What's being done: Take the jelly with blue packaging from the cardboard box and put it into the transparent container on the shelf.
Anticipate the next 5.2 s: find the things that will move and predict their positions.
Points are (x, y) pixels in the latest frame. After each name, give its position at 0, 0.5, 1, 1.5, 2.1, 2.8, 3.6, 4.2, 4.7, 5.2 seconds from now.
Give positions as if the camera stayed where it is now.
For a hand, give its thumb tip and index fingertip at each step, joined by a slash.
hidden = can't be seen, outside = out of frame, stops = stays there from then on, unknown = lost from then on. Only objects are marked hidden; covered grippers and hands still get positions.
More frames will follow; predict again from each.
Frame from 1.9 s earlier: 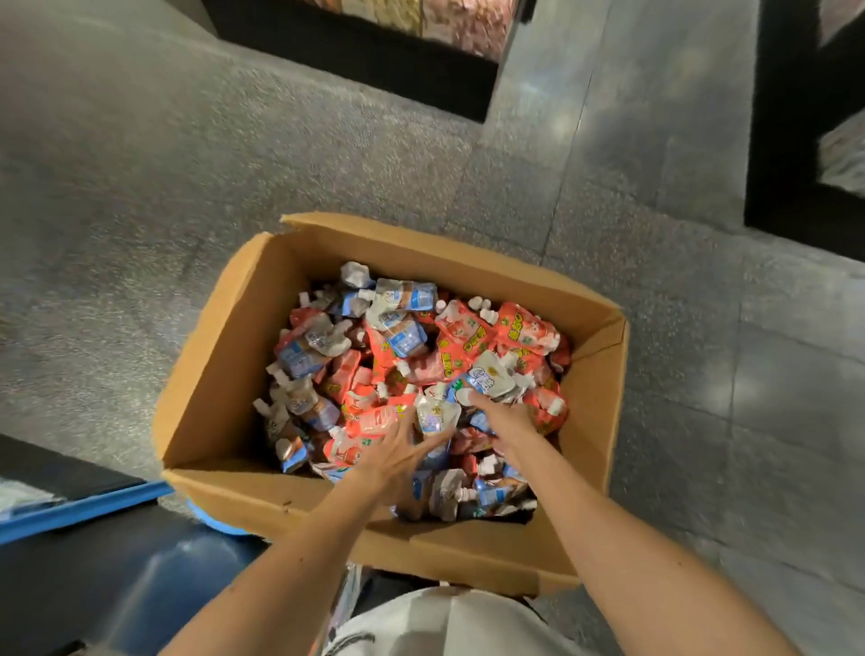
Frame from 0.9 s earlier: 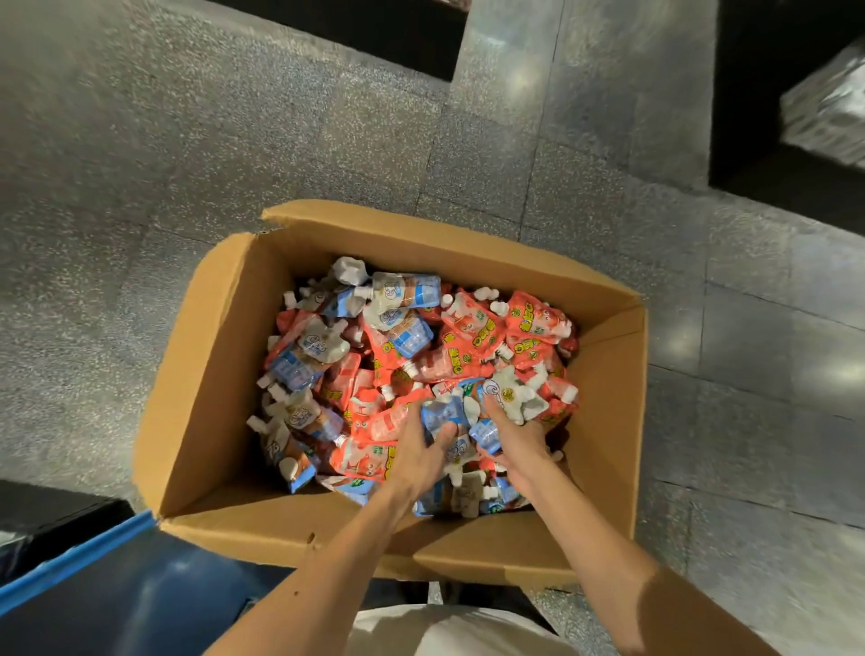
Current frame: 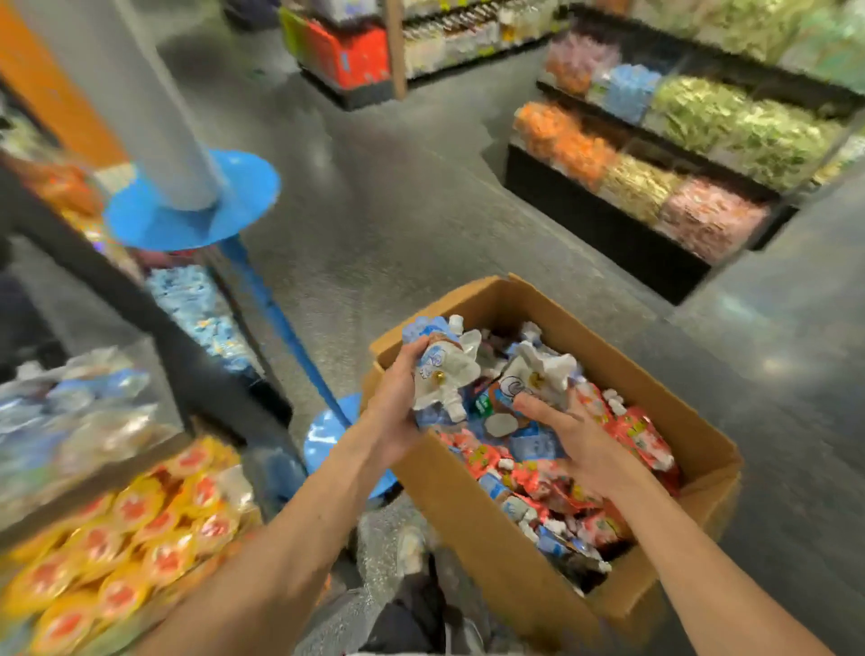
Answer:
bunch of blue jelly pouches: (484, 381) (112, 426) outside outside outside (92, 398) (75, 381) (97, 386) (147, 367) (115, 399)
left hand: (429, 340)/(458, 354) outside/(8, 428) outside outside outside outside outside outside (35, 451)/(11, 444) outside
right hand: (514, 401)/(513, 400) (9, 463)/(61, 431) outside outside outside outside outside outside outside outside

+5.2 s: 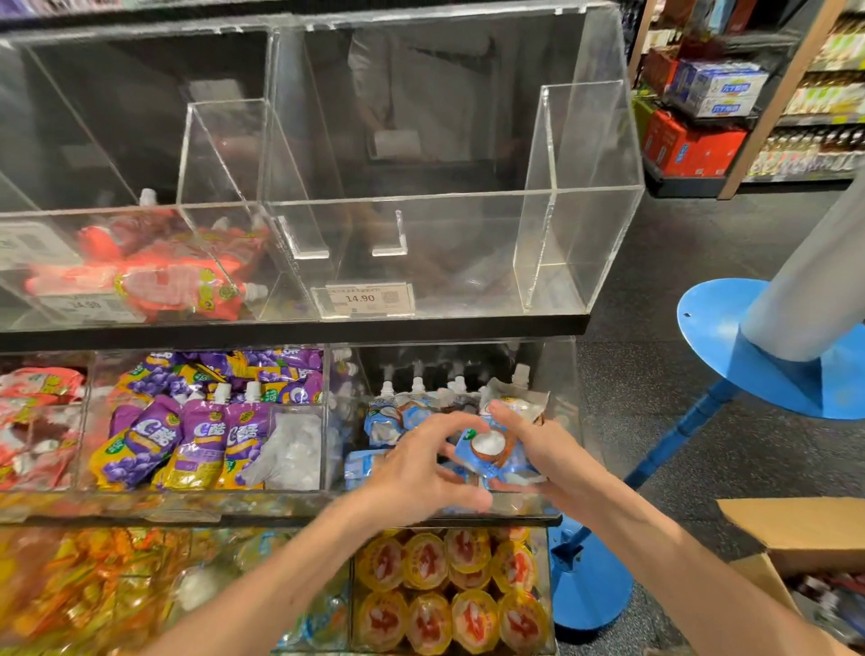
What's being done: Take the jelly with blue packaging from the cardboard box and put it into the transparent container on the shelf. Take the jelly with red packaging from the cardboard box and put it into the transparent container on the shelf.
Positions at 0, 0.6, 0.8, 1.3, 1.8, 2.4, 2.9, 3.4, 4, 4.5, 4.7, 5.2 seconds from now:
bunch of blue jelly pouches: (497, 440) (422, 417) (412, 416) (416, 409) stops
left hand: (493, 499)/(493, 432) (374, 411)/(373, 402) (370, 410)/(371, 403) (413, 402)/(419, 390) outside outside outside outside outside outside outside outside
right hand: (484, 405)/(480, 429) (422, 390)/(441, 387) (412, 384)/(429, 386) (447, 395)/(454, 404) outside outside outside outside outside outside/(671, 650) outside outside

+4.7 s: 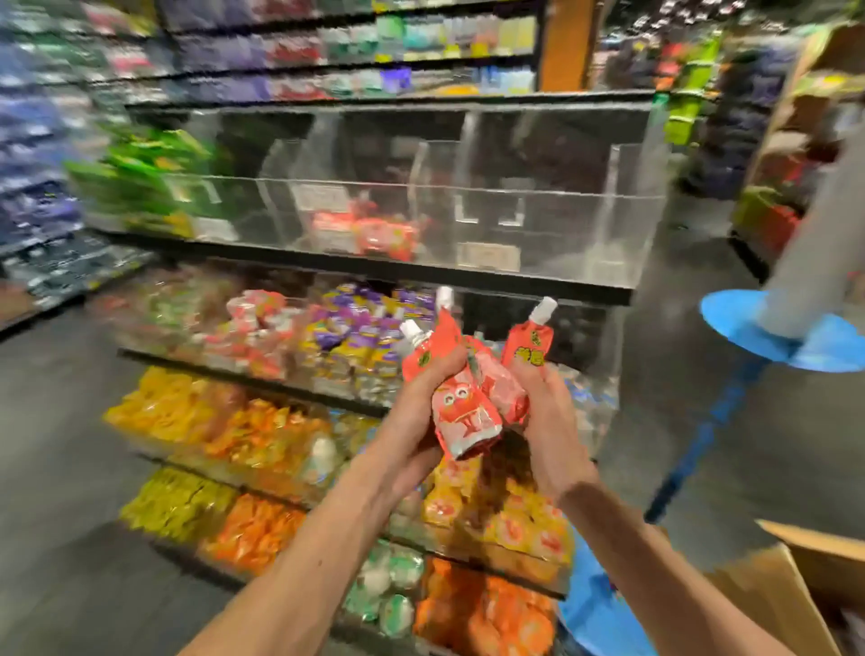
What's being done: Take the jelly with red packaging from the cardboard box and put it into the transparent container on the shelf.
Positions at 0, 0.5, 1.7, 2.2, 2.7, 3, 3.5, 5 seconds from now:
bunch of red jelly pouches: (476, 379) (286, 228) (326, 141) (327, 143) (336, 142) (364, 162) (370, 165) (358, 165)
left hand: (473, 362)/(489, 367) (298, 214)/(319, 216) (325, 118)/(323, 120) (330, 122)/(327, 124) (355, 137)/(351, 143) (375, 150)/(370, 157) (374, 156)/(365, 165) (359, 138)/(341, 142)
right hand: (500, 364)/(493, 369) (313, 241)/(313, 241) (379, 183)/(388, 183) (377, 209)/(378, 209) (366, 123)/(358, 144) (389, 169)/(402, 169) (411, 205)/(405, 210) (409, 177)/(424, 179)

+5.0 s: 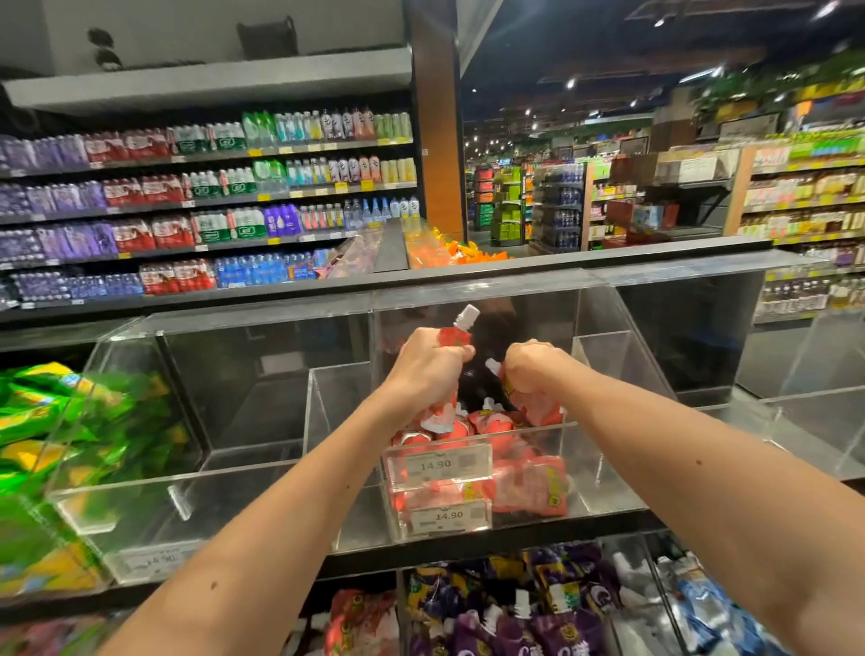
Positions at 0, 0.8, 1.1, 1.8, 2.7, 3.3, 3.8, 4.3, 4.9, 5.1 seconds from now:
bunch of red jelly pouches: (466, 385) (446, 371) (467, 370) (448, 433) (480, 447) stops
left hand: (468, 347)/(459, 366) (478, 332)/(467, 346) (481, 327)/(448, 312) (426, 404)/(415, 397) outside outside outside outside outside outside
right hand: (511, 374)/(519, 369) (466, 380)/(453, 372) (457, 374)/(469, 382) (437, 401)/(443, 412) outside unknown

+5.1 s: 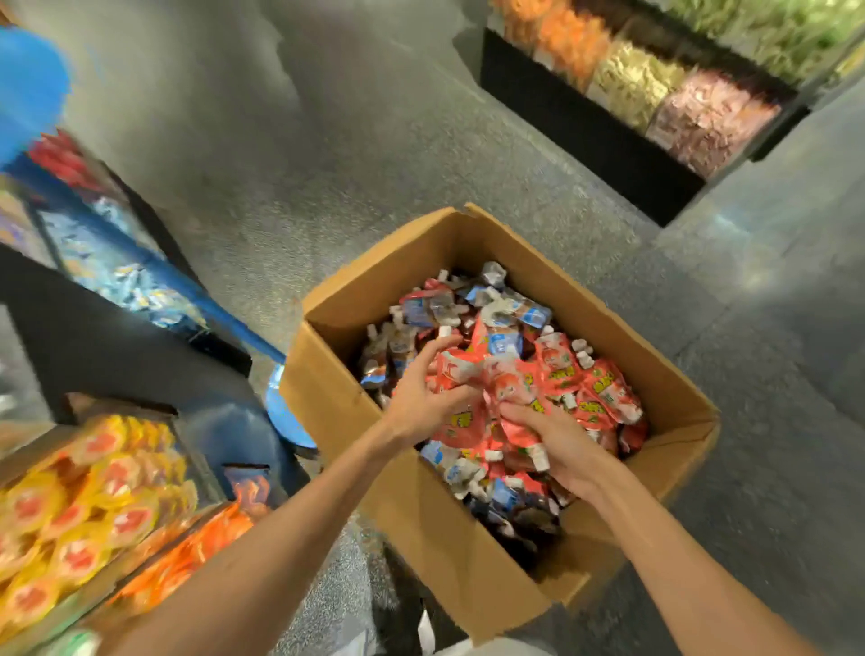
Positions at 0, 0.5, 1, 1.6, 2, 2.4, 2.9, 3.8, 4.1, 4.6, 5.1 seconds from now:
bunch of red jelly pouches: (487, 399) outside hidden hidden hidden hidden hidden hidden hidden hidden hidden
left hand: (480, 391)/(469, 342) outside unknown

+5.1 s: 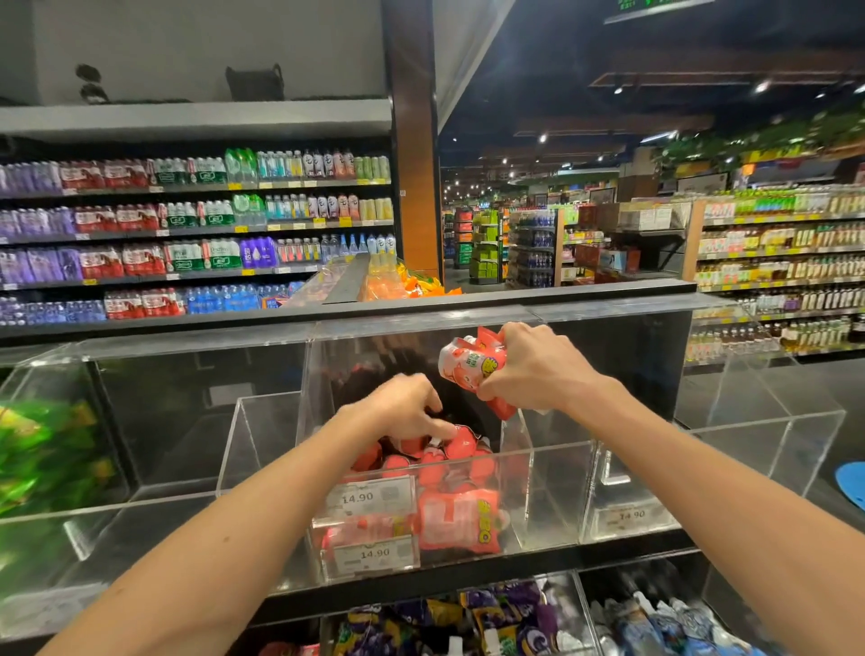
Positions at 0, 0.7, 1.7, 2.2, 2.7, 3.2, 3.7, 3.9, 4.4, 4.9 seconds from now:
bunch of red jelly pouches: (478, 372) (439, 383) (410, 384) (402, 395) (410, 395) (405, 417) (384, 453) (388, 451) (432, 472) hidden
left hand: (458, 430)/(437, 407) (413, 391)/(408, 372) (371, 383)/(358, 366) (359, 395)/(350, 385) (383, 392)/(366, 386) (408, 428)/(377, 423) (350, 475)/(349, 476) (353, 489)/(348, 478) (433, 416)/(422, 423) outside
right hand: (475, 390)/(497, 353) (407, 387)/(448, 373) (460, 407)/(453, 399) (470, 391)/(472, 386) (488, 412)/(489, 398) (429, 410)/(423, 362) (403, 468)/(398, 467) (391, 476)/(405, 471) (457, 437)/(456, 439) outside

